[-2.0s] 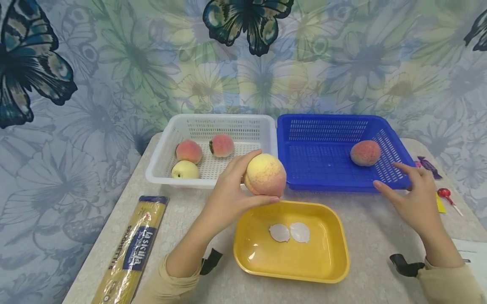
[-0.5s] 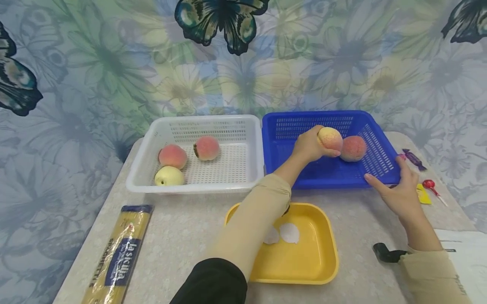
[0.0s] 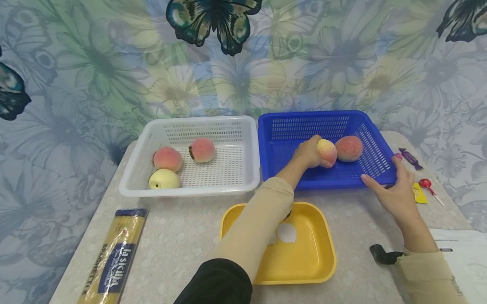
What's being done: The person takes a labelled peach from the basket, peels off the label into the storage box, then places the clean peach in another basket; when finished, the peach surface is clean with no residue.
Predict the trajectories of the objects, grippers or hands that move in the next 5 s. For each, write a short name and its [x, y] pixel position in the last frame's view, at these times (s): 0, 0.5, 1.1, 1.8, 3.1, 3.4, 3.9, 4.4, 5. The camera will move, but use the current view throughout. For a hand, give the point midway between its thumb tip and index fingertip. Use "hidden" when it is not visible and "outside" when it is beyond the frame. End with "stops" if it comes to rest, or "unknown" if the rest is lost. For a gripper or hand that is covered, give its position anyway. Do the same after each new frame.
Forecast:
left hand: [320, 153] [319, 151] [349, 130] [225, 154] [139, 176] unknown

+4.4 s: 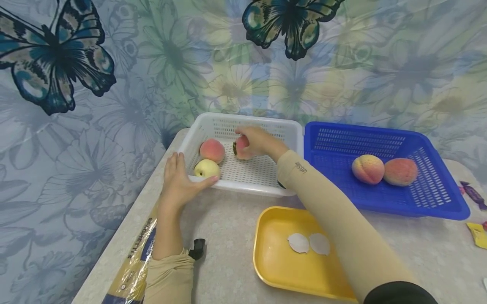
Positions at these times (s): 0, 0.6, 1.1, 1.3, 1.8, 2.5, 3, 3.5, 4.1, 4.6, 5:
pink peach with yellow blush: [243, 148] [248, 150] [251, 153] [252, 153] [247, 145] [256, 136] [285, 148] [291, 158] [281, 171] [279, 174] [281, 175]
round black-and-gold fruit label: [235, 149] [241, 148] [246, 154] [249, 155] [243, 142] [252, 131] [285, 143] [294, 154] [288, 168] [291, 170] [292, 172]
right hand: [232, 143] [237, 148] [240, 153] [242, 156] [236, 149] [239, 135] [271, 142] [278, 152] [271, 166] [280, 169] [283, 173]

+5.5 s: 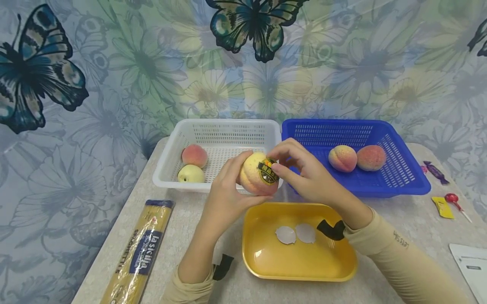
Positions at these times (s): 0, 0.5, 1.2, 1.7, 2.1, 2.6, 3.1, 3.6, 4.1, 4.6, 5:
pink peach with yellow blush: [259, 174] [259, 177] [258, 180] [258, 179] [256, 177] [252, 175] [250, 174] [249, 172] [248, 172] [250, 173] [254, 174]
round black-and-gold fruit label: [267, 171] [268, 174] [268, 177] [268, 176] [269, 177] [285, 180] [313, 197] [320, 240] [306, 260] stops
right hand: [263, 165] [264, 168] [265, 171] [269, 171] [274, 173] [288, 180] [314, 196] [315, 235] [299, 257] [300, 261] [304, 251]

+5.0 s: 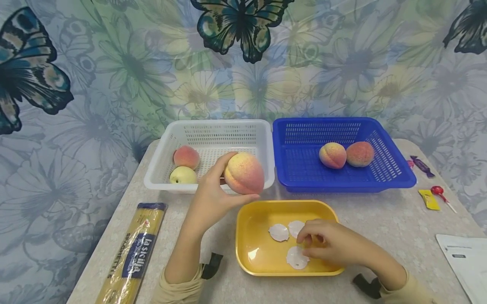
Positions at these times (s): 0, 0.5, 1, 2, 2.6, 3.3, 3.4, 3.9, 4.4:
pink peach with yellow blush: [244, 174] [261, 163] [291, 144] [314, 141] [311, 154] [310, 155] [310, 155] [306, 154] [306, 154]
left hand: [244, 175] [261, 165] [288, 146] [311, 140] [308, 152] [308, 151] [307, 150] [329, 133] [263, 149]
right hand: [295, 248] [345, 189] [376, 171] unknown

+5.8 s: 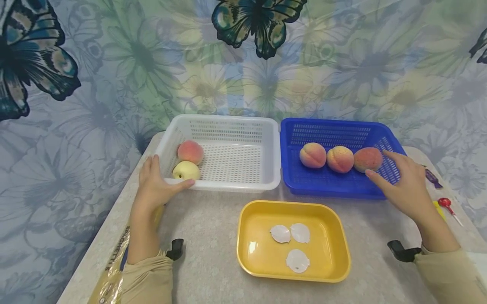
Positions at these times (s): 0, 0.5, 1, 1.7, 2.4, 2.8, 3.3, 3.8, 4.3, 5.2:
pale yellow peach with red tip: [186, 171] [186, 171] [186, 171] [185, 171] [188, 172] [192, 171] [193, 169] [203, 153] [224, 142] [266, 162]
round black-and-gold fruit label: hidden hidden hidden hidden hidden [186, 165] [187, 166] [196, 148] [220, 136] [266, 157]
right hand: [370, 161] [270, 132] [192, 139] [179, 160] [184, 171] [186, 172] [183, 169] [194, 152] [216, 141] [259, 163]

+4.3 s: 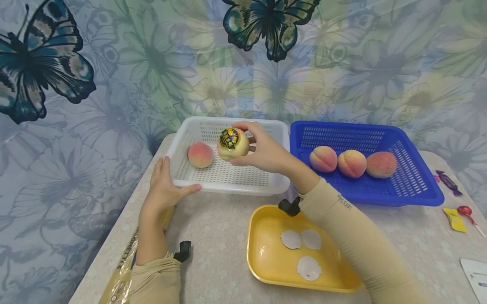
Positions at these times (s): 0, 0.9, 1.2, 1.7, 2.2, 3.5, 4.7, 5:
pale yellow peach with red tip: [233, 144] [276, 166] [279, 172] [278, 179] [277, 180] [279, 186] [269, 179] [270, 179]
round black-and-gold fruit label: [229, 139] [275, 161] [279, 167] [281, 174] [285, 176] [292, 174] [333, 241] [329, 255]
left hand: [176, 170] [176, 168] [198, 160] [261, 177] [268, 178] [270, 183] [260, 177] [260, 177]
right hand: [225, 144] [269, 167] [273, 173] [273, 179] [277, 178] [293, 179] [327, 238] [321, 254]

